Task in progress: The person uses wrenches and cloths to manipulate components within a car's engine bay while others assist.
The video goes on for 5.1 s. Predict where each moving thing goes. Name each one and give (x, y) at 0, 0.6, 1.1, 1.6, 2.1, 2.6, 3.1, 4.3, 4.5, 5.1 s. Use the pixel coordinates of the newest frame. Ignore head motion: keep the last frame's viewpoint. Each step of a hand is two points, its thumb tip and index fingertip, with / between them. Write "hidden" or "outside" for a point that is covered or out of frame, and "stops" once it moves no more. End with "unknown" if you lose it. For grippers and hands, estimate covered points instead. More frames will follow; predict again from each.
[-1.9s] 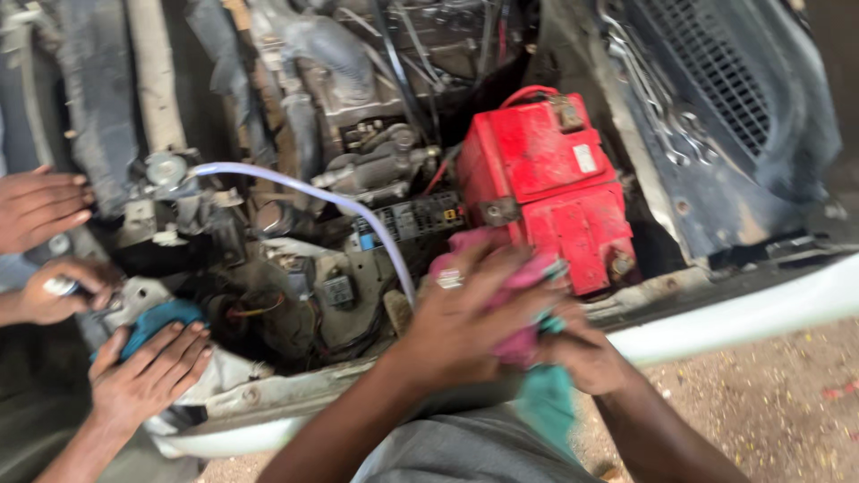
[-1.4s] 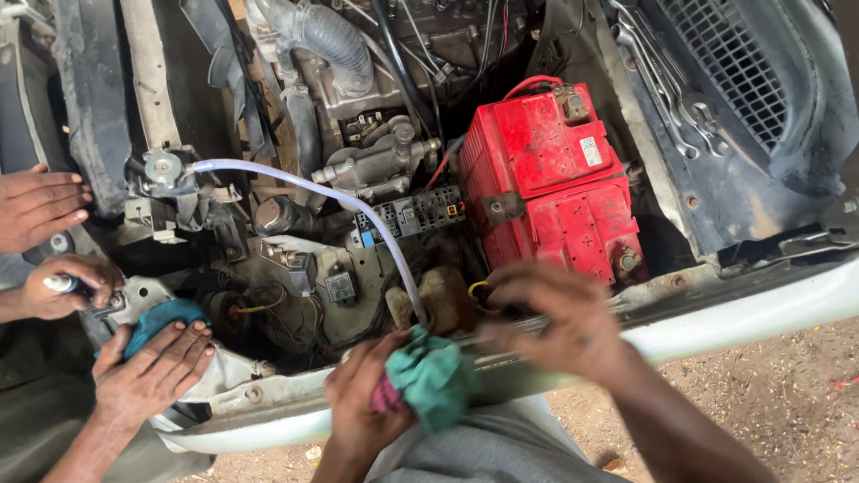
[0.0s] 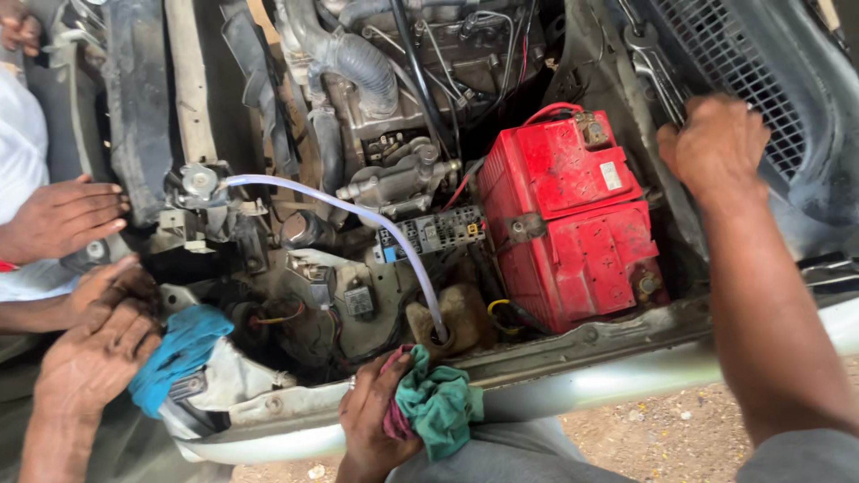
teal and pink rag: (432, 401) (425, 346) (442, 369) (408, 381) (376, 391) (423, 386) (398, 403) (301, 426) (281, 428) (137, 391)
bunch of steel wrenches: (664, 87) (686, 94) (687, 112) (689, 128) (697, 117) (348, 230) (339, 246) (217, 394) (189, 407) outside
single steel wrench: (628, 13) (628, 13) (628, 13) (628, 13) (628, 13) (628, 13) (628, 13) (628, 13) (611, 10) (618, 28)
left hand: (433, 397)/(402, 350) (448, 357)/(433, 304) (446, 334)/(440, 302) (429, 368)/(430, 336) (374, 387)/(382, 357) (412, 334)/(397, 309) (371, 342)/(369, 332) (237, 381)/(243, 363) (204, 390)/(221, 374) outside/(66, 390)
right hand: (667, 133)/(694, 118) (673, 138)/(704, 126) (672, 140)/(710, 133) (670, 149)/(717, 132) (689, 130)/(691, 139) (340, 257)/(335, 247) (335, 307)/(332, 302) (591, 39)/(638, 23) (622, 28)/(653, 37) (654, 67)/(651, 56)

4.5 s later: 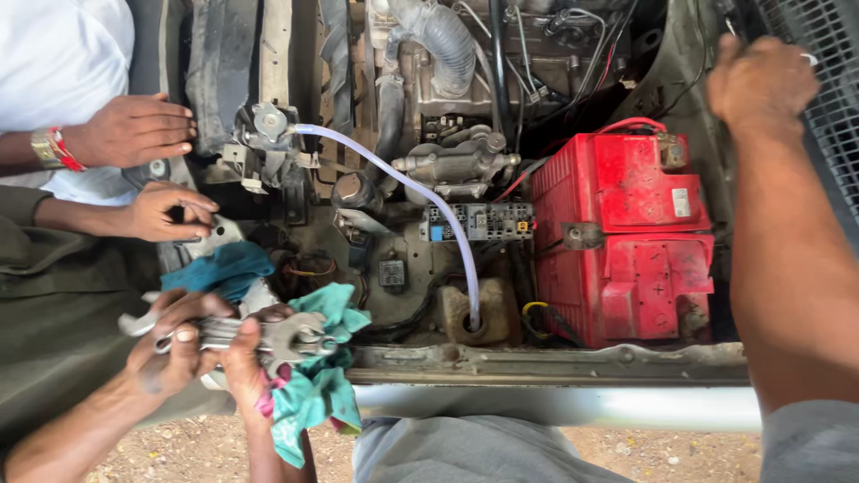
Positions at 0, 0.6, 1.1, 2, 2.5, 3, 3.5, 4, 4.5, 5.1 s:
teal and pink rag: (311, 376) (190, 310) (298, 377) (285, 368) (294, 380) (240, 454) outside outside (254, 478) (325, 432)
bunch of steel wrenches: (235, 335) (60, 268) stops
single steel wrench: (733, 30) (741, 49) (748, 67) (124, 256) (145, 288) hidden hidden hidden hidden hidden
blue cloth: (217, 271) (217, 271) (217, 271) (217, 271) (217, 271) (111, 335) outside outside stops
left hand: (248, 323)/(265, 312) (61, 314)/(129, 293) (286, 330)/(287, 311) (315, 370)/(302, 351) (312, 378)/(302, 359) (231, 463)/(226, 443) outside/(206, 479) outside outside/(178, 458) (328, 436)/(306, 383)
right hand: (727, 52)/(756, 69) (750, 98)/(749, 87) (744, 100)/(743, 95) (138, 248)/(138, 241) (228, 238)/(234, 224) (118, 295)/(123, 275) (43, 273)/(24, 259) unknown

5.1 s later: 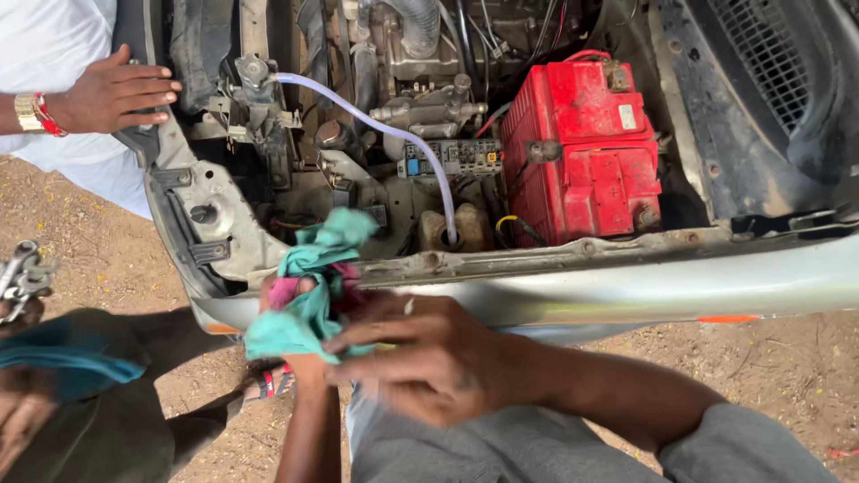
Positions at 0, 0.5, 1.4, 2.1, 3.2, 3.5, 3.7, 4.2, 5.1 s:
teal and pink rag: (311, 293) (410, 308) (216, 235) (231, 238) (344, 111) (420, 20) (426, 31) (459, 93) (470, 101)
left hand: (313, 286)/(292, 257) (441, 339)/(427, 285) (241, 249)/(227, 220) (232, 260)/(238, 224) (288, 146)/(311, 136) (347, 19)/(361, 0) (370, 14)/outside (345, 100)/(361, 83) (339, 100)/(364, 95)
right hand: (376, 386)/(335, 361) (426, 357)/(410, 327) (568, 215)/(577, 212) (584, 211)/(594, 214) outside/(460, 12) outside outside outside (484, 1)/(482, 2)

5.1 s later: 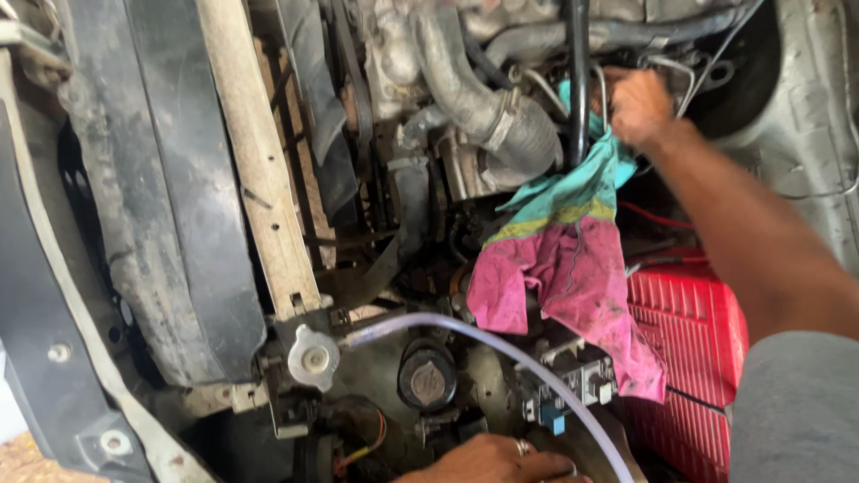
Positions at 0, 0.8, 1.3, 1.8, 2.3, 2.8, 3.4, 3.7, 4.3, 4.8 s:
left hand: outside/(551, 441) (99, 343)/(147, 349) (110, 338)/(161, 331) (110, 372)/(150, 369) (105, 365)/(148, 362) (99, 326)/(165, 331) (63, 309)/(141, 325) (86, 323)/(147, 326) (71, 318)/(145, 334) (42, 298)/(138, 323)
right hand: (598, 100)/(592, 98) (573, 98)/(567, 87) (571, 100)/(568, 90) (566, 84)/(573, 75) (570, 85)/(573, 79) (568, 94)/(571, 83) (571, 90)/(575, 80) (572, 92)/(573, 81) (585, 101)/(571, 84) (584, 101)/(576, 85)

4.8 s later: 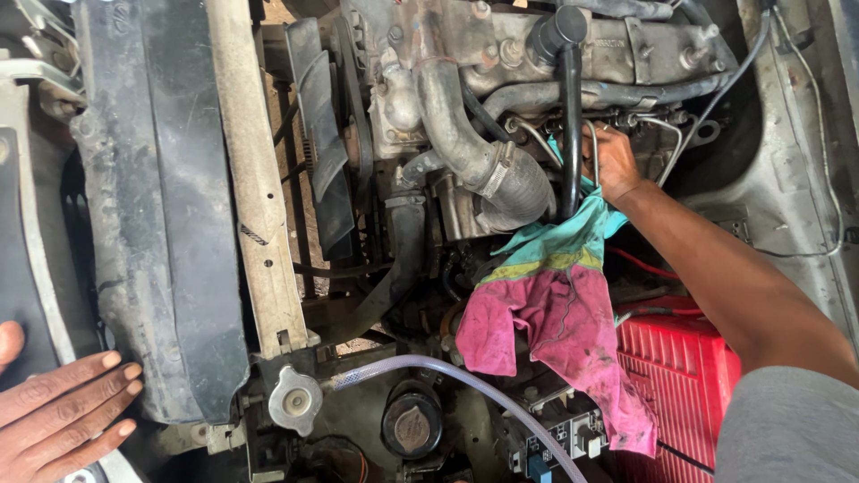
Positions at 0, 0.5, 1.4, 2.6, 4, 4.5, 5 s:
teal and pink rag: (553, 284) (552, 288) outside outside outside outside outside
left hand: (22, 341)/(117, 370) (28, 350)/(116, 373) outside outside outside outside outside

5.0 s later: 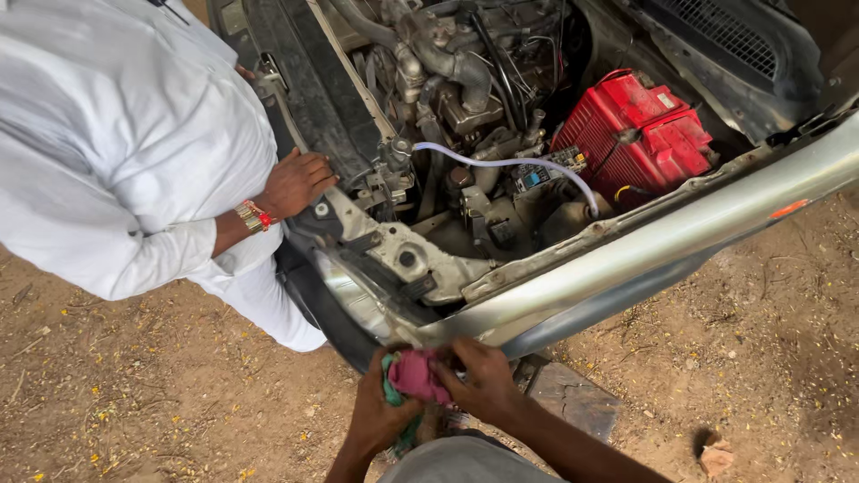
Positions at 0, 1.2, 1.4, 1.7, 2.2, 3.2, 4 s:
teal and pink rag: (413, 382) (397, 364) (333, 416) outside outside outside (328, 469)
clear plastic bottle with blue label: (49, 330) (49, 330) (49, 330) (49, 330) outside outside (308, 409)
left hand: (431, 400)/(415, 350) (413, 380)/(386, 349) (350, 417)/(328, 425) outside outside outside (306, 453)/(268, 418)
right hand: (434, 375)/(440, 364) (502, 298)/(487, 285) (603, 191)/(598, 183) (513, 219)/(516, 219) (366, 388)/(364, 376) outside (530, 264)/(530, 250)

